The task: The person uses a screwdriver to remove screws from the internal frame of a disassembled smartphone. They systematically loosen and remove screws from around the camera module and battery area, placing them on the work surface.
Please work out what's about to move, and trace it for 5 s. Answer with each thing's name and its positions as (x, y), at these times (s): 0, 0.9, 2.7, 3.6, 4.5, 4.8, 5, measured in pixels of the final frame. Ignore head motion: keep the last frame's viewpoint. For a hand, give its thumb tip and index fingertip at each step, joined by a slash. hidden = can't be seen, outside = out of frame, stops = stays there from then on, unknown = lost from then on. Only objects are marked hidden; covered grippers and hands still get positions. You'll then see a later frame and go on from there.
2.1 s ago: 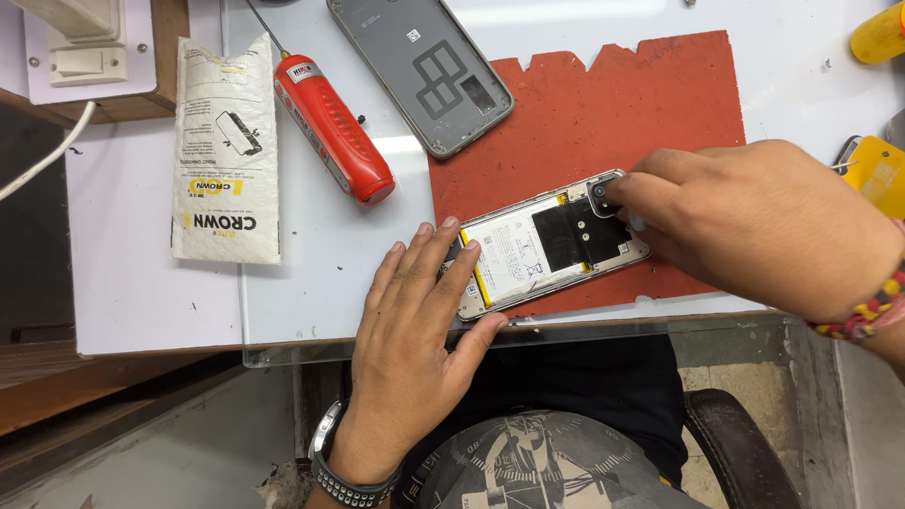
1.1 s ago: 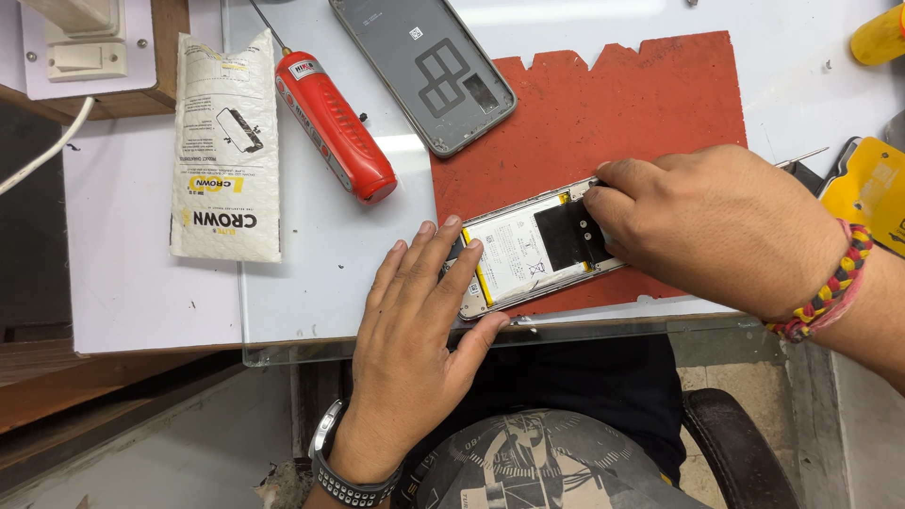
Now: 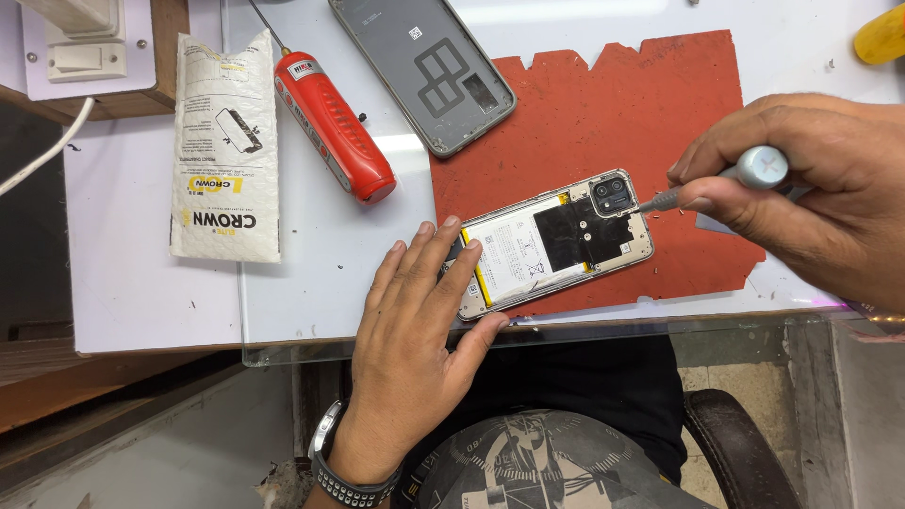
opened smartphone with exposed battery: (547, 243) (547, 245) (549, 243) (547, 243) (565, 248) stops
silver precision screwdriver: (714, 182) (713, 186) (711, 181) (723, 193) (680, 200) (634, 228) (626, 231)
right hand: (695, 197)/(698, 183) (689, 199)/(696, 185) (693, 217)/(683, 167) (709, 218)/(703, 183) (690, 220)/(665, 155) (669, 257)/(620, 192) (670, 254)/(614, 189)

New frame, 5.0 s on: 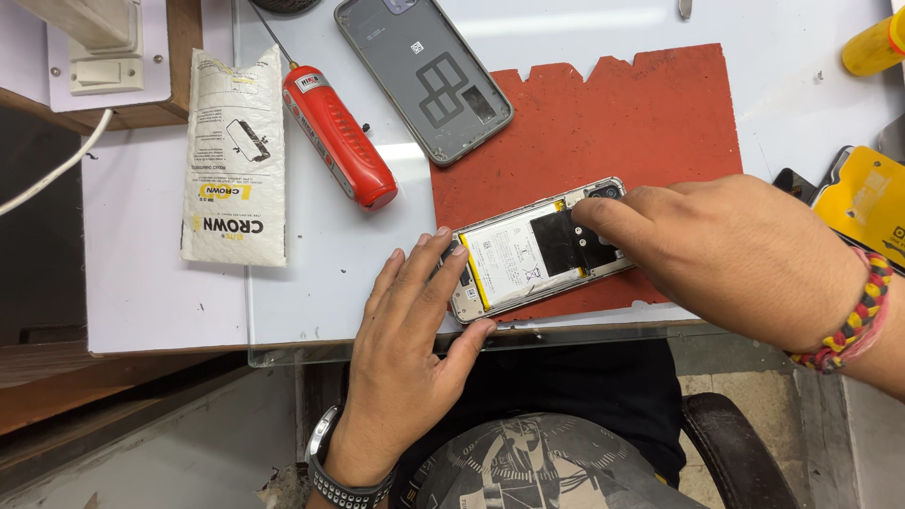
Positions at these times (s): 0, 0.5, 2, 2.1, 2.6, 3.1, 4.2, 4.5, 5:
opened smartphone with exposed battery: (542, 249) (544, 250) hidden (543, 261) (543, 261) (549, 257) (563, 249) (562, 255) (532, 258)
silver precision screwdriver: (602, 235) hidden (605, 256) (607, 256) (611, 254) (713, 225) (740, 153) (708, 207) (690, 146)
right hand: (642, 255)/(591, 196) (629, 243)/(603, 201) (637, 254)/(625, 229) (631, 255)/(630, 232) (632, 256)/(634, 232) (670, 283)/(689, 203) (688, 203)/(718, 141) (670, 282)/(680, 182) (643, 234)/(687, 105)

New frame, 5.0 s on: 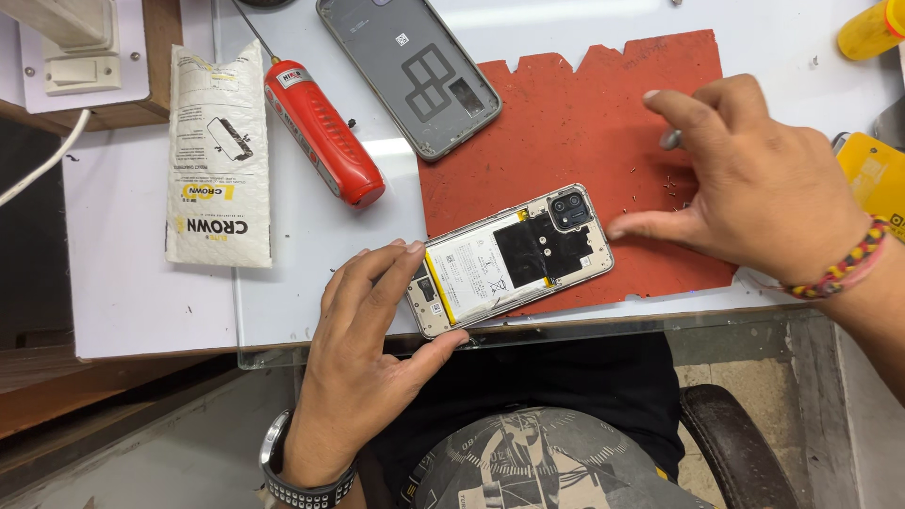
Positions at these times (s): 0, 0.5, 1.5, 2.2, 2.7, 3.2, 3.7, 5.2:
opened smartphone with exposed battery: (508, 260) (518, 264) (549, 271) (484, 281) (476, 299) (460, 303) (465, 302) (522, 283)
silver precision screwdriver: (673, 139) (720, 123) (562, 243) (459, 274) (426, 280) (411, 278) (433, 278) (514, 260)
left hand: (462, 343)/(418, 246) (472, 349)/(436, 261) (506, 348)/(457, 237) (459, 325)/(413, 235) (461, 325)/(405, 226) (447, 324)/(392, 230) (436, 317)/(399, 238) (434, 300)/(405, 238)
right hand: (627, 232)/(668, 95) (676, 227)/(700, 76) (549, 268)/(544, 246) (442, 314)/(434, 274) (467, 302)/(462, 264) (448, 313)/(417, 257) (468, 300)/(417, 253) (517, 298)/(508, 246)

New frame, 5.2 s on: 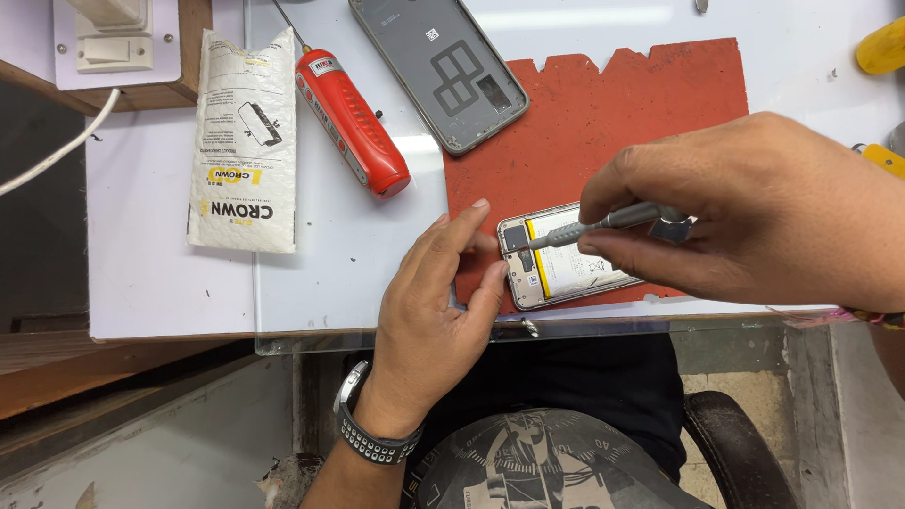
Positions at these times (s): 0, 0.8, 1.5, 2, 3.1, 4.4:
opened smartphone with exposed battery: (600, 252) (593, 253) (589, 258) (577, 261) (555, 270) (534, 287)
silver precision screwdriver: (601, 225) (610, 198) (556, 196) (554, 197) (500, 227) (495, 230)
left hand: (505, 269)/(485, 205) (493, 266)/(484, 219) (492, 268)/(486, 224) (484, 271)/(475, 226) (478, 268)/(461, 214) (476, 275)/(455, 217)
right hand: (604, 262)/(594, 212) (589, 227)/(602, 188) (547, 218)/(590, 197) (558, 234)/(564, 183) (539, 242)/(544, 216) (534, 251)/(546, 215)

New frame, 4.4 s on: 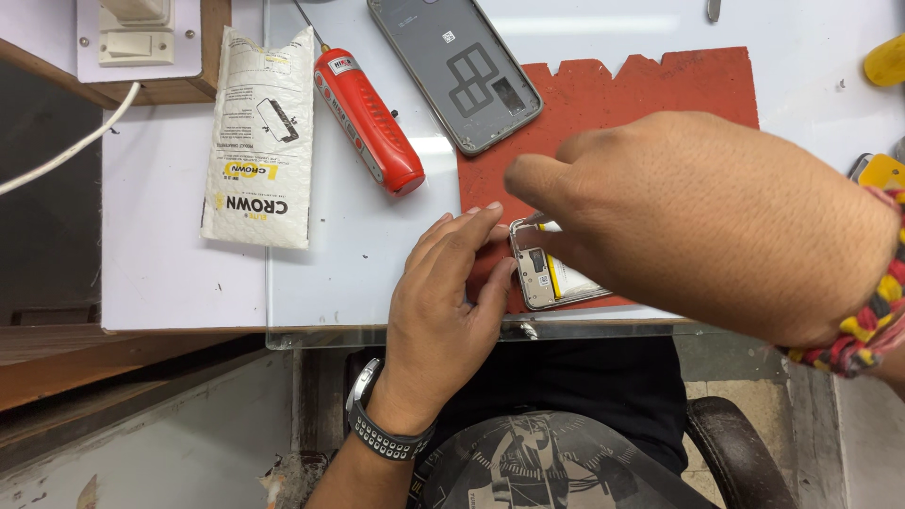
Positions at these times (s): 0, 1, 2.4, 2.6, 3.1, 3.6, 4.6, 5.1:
opened smartphone with exposed battery: (571, 276) (579, 267) (550, 262) (545, 263) (537, 279) (535, 286) (542, 263) (539, 255)
silver precision screwdriver: (536, 219) (547, 213) (566, 272) (555, 271) (536, 270) (531, 276) (538, 278) (530, 270)
left hand: (513, 264)/(497, 207) (506, 266)/(490, 209) (506, 270)/(497, 215) (504, 272)/(496, 216) (509, 272)/(501, 219) (507, 273)/(499, 222) (508, 275)/(504, 228) (508, 281)/(510, 231)
right hand: (575, 240)/(588, 205) (569, 244)/(565, 189) (575, 296)/(596, 266) (563, 295)/(600, 269) (565, 309)/(565, 258) (572, 316)/(553, 255) (597, 302)/(575, 274) (579, 295)/(570, 267)

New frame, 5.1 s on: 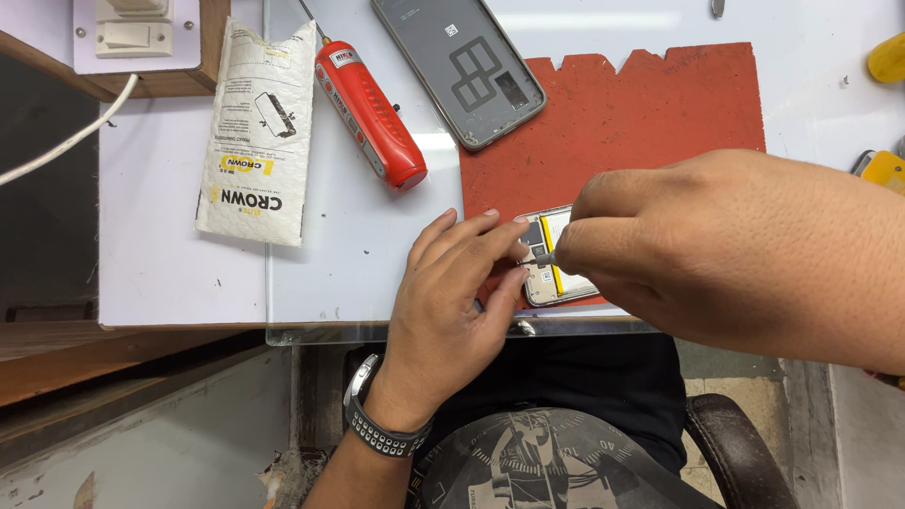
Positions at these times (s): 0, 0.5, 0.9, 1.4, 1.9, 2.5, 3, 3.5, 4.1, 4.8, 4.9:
opened smartphone with exposed battery: (554, 246) (552, 254) (554, 254) (553, 256) (548, 257) (559, 238) (542, 274) (544, 274) (564, 246) (583, 253) (581, 254)
silver precision screwdriver: (546, 260) (554, 274) (549, 277) (548, 278) (544, 280) (550, 289) (564, 282) (568, 284) (555, 284) (569, 304) (564, 302)
left hand: (522, 273)/(525, 221) (514, 267)/(519, 218) (512, 269)/(517, 219) (511, 270)/(515, 222) (510, 270)/(515, 223) (510, 274)/(519, 230) (511, 273)/(518, 228) (513, 272)/(519, 227) (517, 274)/(523, 227) (520, 276)/(526, 229) (519, 280)/(531, 239)
right hand: (597, 285)/(587, 257) (599, 298)/(608, 274) (569, 284)/(629, 272) (568, 293)/(620, 270) (581, 300)/(622, 271) (604, 322)/(606, 278) (603, 323)/(603, 270) (592, 322)/(587, 267) (615, 317)/(623, 284) (617, 330)/(615, 300) (614, 330)/(610, 297)

